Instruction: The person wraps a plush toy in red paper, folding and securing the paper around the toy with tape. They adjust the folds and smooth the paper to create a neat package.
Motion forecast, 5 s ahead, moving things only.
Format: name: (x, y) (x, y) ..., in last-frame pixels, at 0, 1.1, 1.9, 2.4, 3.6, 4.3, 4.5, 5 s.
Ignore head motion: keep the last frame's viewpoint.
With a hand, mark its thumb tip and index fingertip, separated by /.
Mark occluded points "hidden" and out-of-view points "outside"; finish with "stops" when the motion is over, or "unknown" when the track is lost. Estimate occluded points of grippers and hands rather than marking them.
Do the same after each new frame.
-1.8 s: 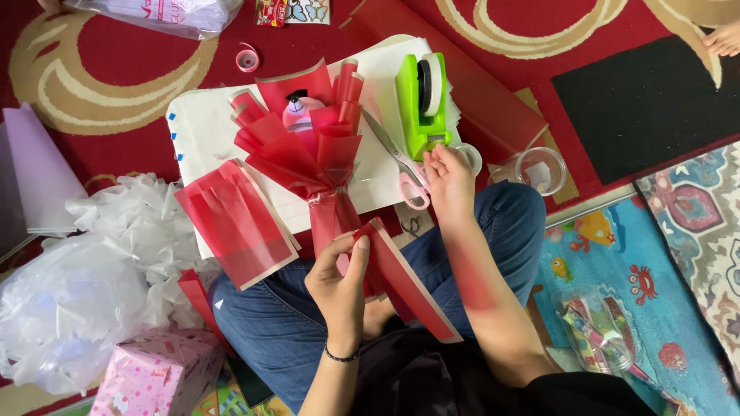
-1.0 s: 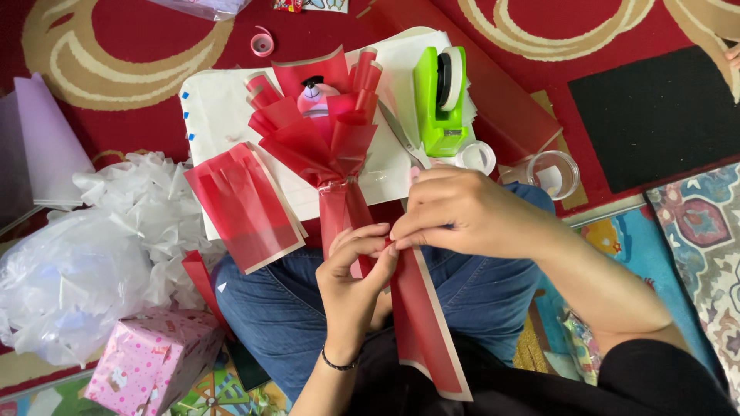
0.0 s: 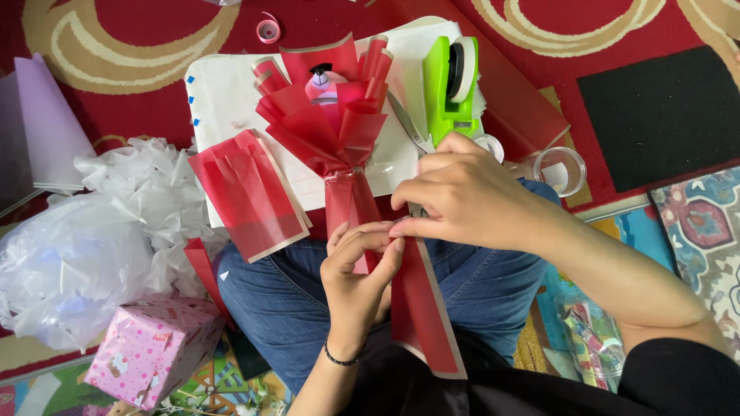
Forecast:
red wrapping paper sheet with gold edge: (423, 303) (410, 242) (400, 230) (400, 230) (396, 229) (381, 233) (392, 230) (391, 231)
left hand: (405, 239)/(399, 245) (365, 203)/(361, 201) (339, 190)/(335, 182) (340, 187)/(334, 175) (344, 177)/(332, 178) (344, 177)/(331, 176) (343, 176)/(331, 176) (340, 181)/(340, 177)
right hand: (392, 228)/(404, 208) (376, 195)/(376, 184) (368, 183)/(369, 186) (369, 187)/(370, 189) (362, 184)/(368, 183) (351, 173)/(364, 170) (353, 172)/(366, 168) (355, 174)/(365, 175)

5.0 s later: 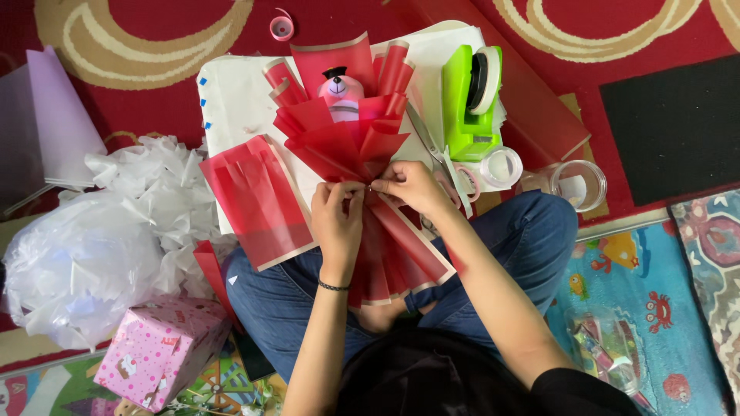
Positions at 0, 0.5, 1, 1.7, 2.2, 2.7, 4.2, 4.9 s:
red wrapping paper sheet with gold edge: (407, 243) (406, 248) (398, 249) (398, 248) (407, 246) (398, 220) (387, 253) (382, 251)
left hand: (358, 193)/(358, 189) (375, 202)/(376, 190) (386, 223)/(375, 194) (398, 240)/(379, 191) (410, 261)/(394, 202) (323, 264)/(312, 247) (368, 228)/(330, 181) (363, 239)/(325, 185)
right hand: (372, 183)/(382, 184) (387, 207)/(394, 191) (406, 236)/(401, 237) (408, 281)/(409, 255) (391, 187)/(391, 179) (413, 177)/(412, 183) (368, 191)/(372, 189) (370, 195)/(370, 191)

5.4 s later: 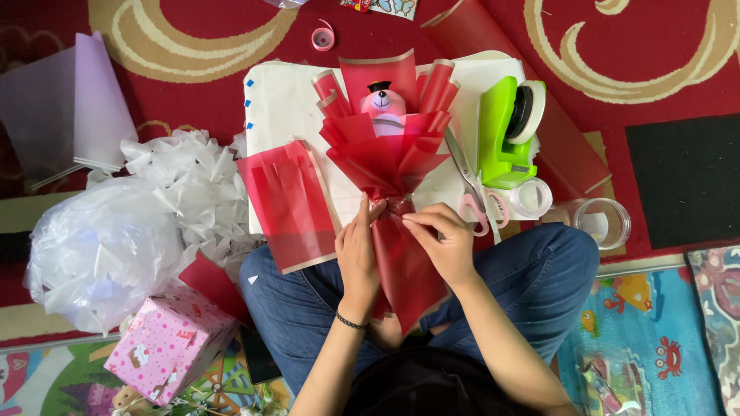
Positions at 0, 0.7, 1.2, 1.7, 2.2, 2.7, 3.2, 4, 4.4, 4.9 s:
red wrapping paper sheet with gold edge: (408, 272) (431, 305) (442, 359) (390, 322) (395, 317) (396, 314) (397, 311) (410, 297) (415, 298) (418, 297)
left hand: (393, 244)/(362, 195) (437, 278)/(420, 240) (441, 320)/(442, 289) (378, 285)/(373, 259) (387, 285)/(384, 262) (385, 283)/(381, 260) (390, 285)/(385, 262) (402, 287)/(394, 261) (395, 277)/(407, 269) (407, 279)/(388, 246)
right hand: (406, 218)/(403, 214) (443, 267)/(443, 243) (453, 328)/(450, 323) (467, 237)/(464, 223) (441, 226)/(445, 210) (438, 224)/(448, 209) (478, 261)/(471, 249) (463, 263)/(460, 250) (433, 278)/(440, 279) (434, 300)/(422, 286)

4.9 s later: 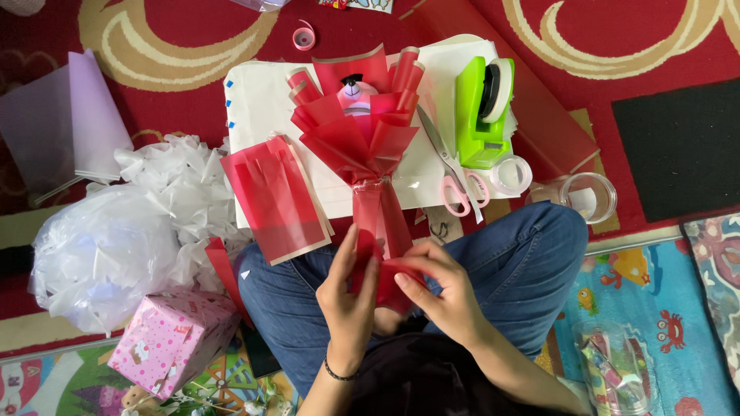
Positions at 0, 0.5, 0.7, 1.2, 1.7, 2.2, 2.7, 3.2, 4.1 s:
red wrapping paper sheet with gold edge: (387, 277) (408, 296) (394, 315) (387, 264) (403, 269) (408, 275) (284, 315) (196, 362) (184, 363)
stack of red paper sheets: (276, 199) (276, 199) (276, 199) (276, 199) (276, 199) (276, 199) (276, 199) (276, 199) (287, 228)
left hand: (375, 260)/(353, 229) (388, 278)/(391, 272) (377, 290)/(365, 251) (353, 284)/(339, 249) (298, 285)/(285, 235) (402, 264)/(399, 256) (266, 278)/(254, 267) (208, 355)/(187, 342) (247, 216)/(232, 199)
right hand: (397, 276)/(388, 265) (432, 254)/(433, 216) (429, 272)/(429, 273) (445, 252)/(445, 230) (456, 259)/(449, 242) (430, 254)/(434, 249) (353, 264)/(349, 258) (276, 288)/(266, 279) (304, 270)/(290, 255)

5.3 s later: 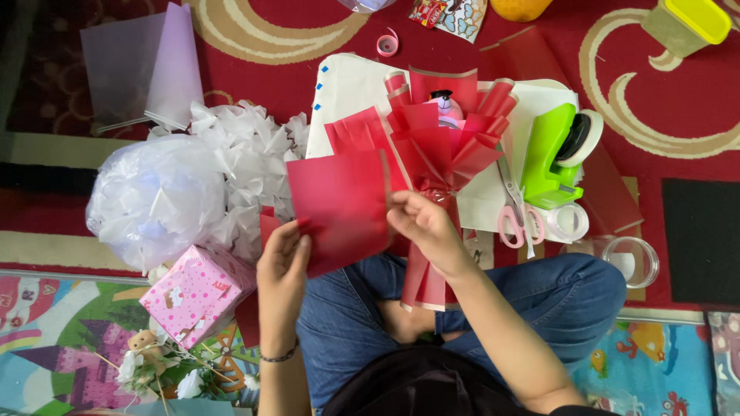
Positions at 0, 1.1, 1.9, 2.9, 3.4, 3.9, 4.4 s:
red wrapping paper sheet with gold edge: (341, 208) (263, 227) (415, 296) (445, 288) (449, 297) (463, 332) (465, 317)
left hand: (304, 239)/(301, 220) (245, 261)/(227, 241) (391, 295)/(393, 270) (435, 266)/(432, 258) (435, 291)/(442, 264) (463, 302)/(458, 287) (456, 286)/(460, 278)
right hand: (391, 213)/(387, 195) (340, 222)/(347, 179) (439, 292)/(442, 282) (469, 269)/(467, 248) (444, 291)/(445, 287) (450, 290)/(475, 297) (474, 281)/(471, 294)

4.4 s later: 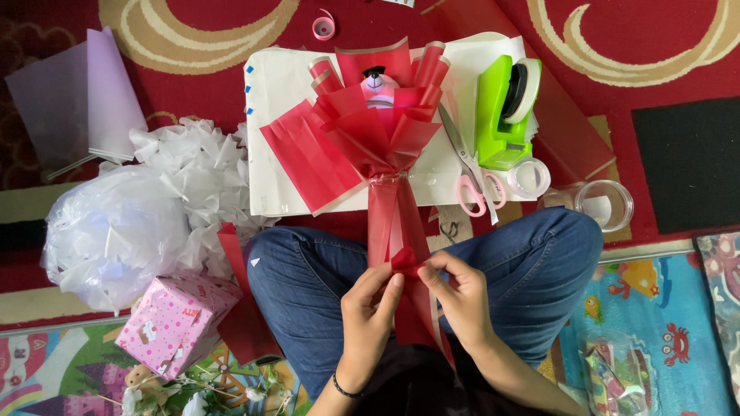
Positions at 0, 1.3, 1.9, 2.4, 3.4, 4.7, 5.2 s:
red wrapping paper sheet with gold edge: (416, 306) (397, 269) (377, 262) (377, 256) (423, 278) (451, 293) (440, 259)
left hand: (400, 278)/(406, 268) (362, 246)/(360, 232) (309, 225)/(315, 220) (317, 226)/(318, 220) (383, 235)/(389, 224) (418, 239)/(411, 229) (404, 203)/(391, 184)
right hand: (420, 268)/(424, 281) (425, 299)/(428, 249) (436, 302)/(432, 308) (439, 294)/(434, 274) (451, 279)/(446, 295) (423, 243)/(432, 240) (415, 204)/(415, 210)

